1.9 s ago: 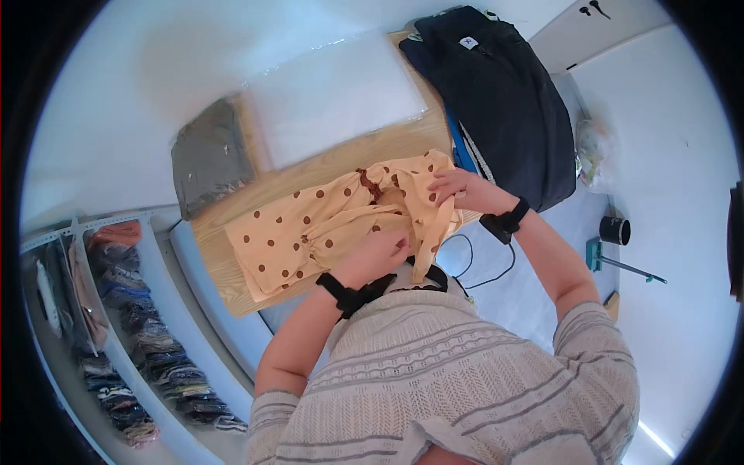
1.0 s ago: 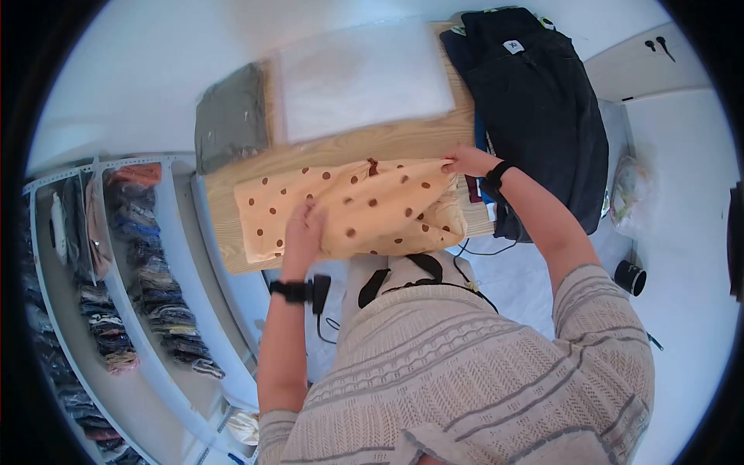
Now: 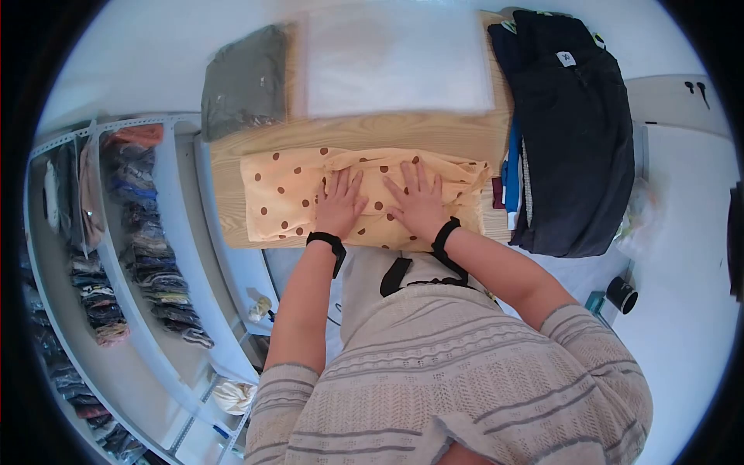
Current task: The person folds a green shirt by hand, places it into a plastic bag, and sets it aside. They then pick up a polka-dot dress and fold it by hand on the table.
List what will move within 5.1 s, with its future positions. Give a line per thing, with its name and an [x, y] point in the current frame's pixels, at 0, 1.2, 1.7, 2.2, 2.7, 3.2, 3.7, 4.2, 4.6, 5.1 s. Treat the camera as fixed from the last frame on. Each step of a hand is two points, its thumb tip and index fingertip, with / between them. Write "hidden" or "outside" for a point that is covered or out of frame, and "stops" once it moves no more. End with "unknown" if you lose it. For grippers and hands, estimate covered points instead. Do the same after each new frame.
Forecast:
peach polka-dot dress: [366, 198] [327, 188] [313, 191] [361, 176] [362, 177] [355, 172] [352, 167] [355, 172] [330, 192] [362, 189]
left hand: [365, 199]/[359, 171] [258, 213]/[245, 207] [241, 219]/[248, 209] [331, 189]/[335, 167] [328, 228]/[339, 204] [331, 235]/[340, 212] [327, 238]/[335, 218] [294, 197]/[295, 190] [280, 203]/[291, 196] [371, 178]/[367, 184]
right hand: [390, 207]/[386, 177] [311, 199]/[312, 173] [305, 200]/[305, 176] [325, 209]/[323, 194] [365, 207]/[383, 206] [362, 197]/[366, 192] [316, 151]/[318, 147] [332, 188]/[333, 165] [315, 207]/[315, 184] [392, 201]/[382, 185]

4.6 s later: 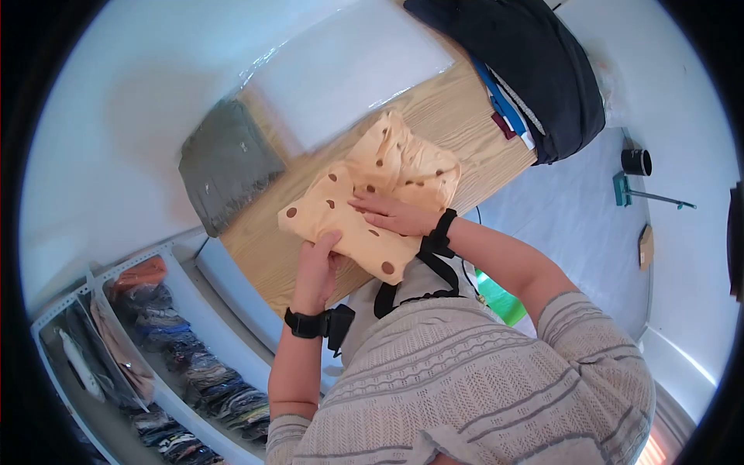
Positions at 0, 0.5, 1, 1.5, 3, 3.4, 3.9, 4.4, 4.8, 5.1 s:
peach polka-dot dress: [374, 195] [396, 185] [403, 183] [404, 177] [407, 169] stops
left hand: [335, 227]/[340, 219] [401, 164]/[399, 176] [399, 218]/[407, 192] [406, 203]/[401, 176] [385, 193]/[377, 176] [381, 159]/[378, 135] unknown
right hand: [367, 221]/[352, 203] [427, 181]/[408, 175] [446, 184]/[432, 185] [438, 204]/[430, 198] [458, 133]/[461, 137] [449, 127]/[453, 129] [461, 123]/[464, 124] [460, 127]/[463, 129] [453, 128]/[460, 133] [467, 148]/[473, 160]

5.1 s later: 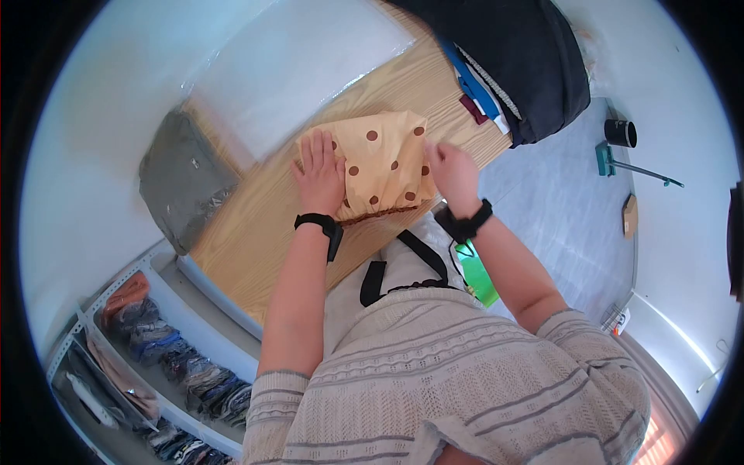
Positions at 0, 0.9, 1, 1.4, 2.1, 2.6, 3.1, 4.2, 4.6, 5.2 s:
peach polka-dot dress: [369, 165] [366, 168] [364, 170] [367, 174] [360, 216] [357, 216] [365, 209] [382, 171] stops
left hand: [341, 159]/[326, 133] [326, 211]/[324, 210] [321, 208]/[324, 209] [329, 187]/[324, 181] [293, 251]/[305, 240] [403, 203]/[393, 199] [388, 200]/[381, 200] [322, 226]/[322, 229] [352, 223]/[350, 215] [353, 210]/[347, 210]
right hand: [429, 145]/[437, 156] [411, 203]/[414, 188] [414, 203]/[412, 190] [410, 174]/[409, 157] [432, 172]/[424, 166] [402, 163]/[401, 158] [404, 180]/[412, 176] [383, 217]/[388, 210] [359, 221]/[369, 220] [366, 223]/[374, 223]

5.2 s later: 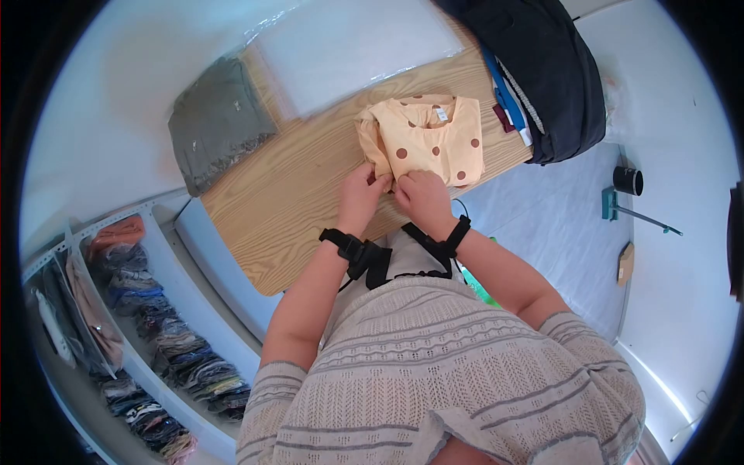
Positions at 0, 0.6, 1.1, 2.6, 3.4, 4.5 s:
peach polka-dot dress: [421, 143] [424, 139] [424, 140] [418, 144] [408, 144] [384, 167]
left hand: [386, 177]/[380, 177] [396, 161]/[394, 166] [401, 168]/[404, 169] [419, 168]/[412, 138] [415, 183]/[412, 152] [379, 185]/[366, 179]
right hand: [398, 190]/[405, 191] [397, 193]/[402, 191] [394, 155]/[393, 151] [429, 156]/[429, 132] [461, 157]/[435, 154] [403, 158]/[379, 154]

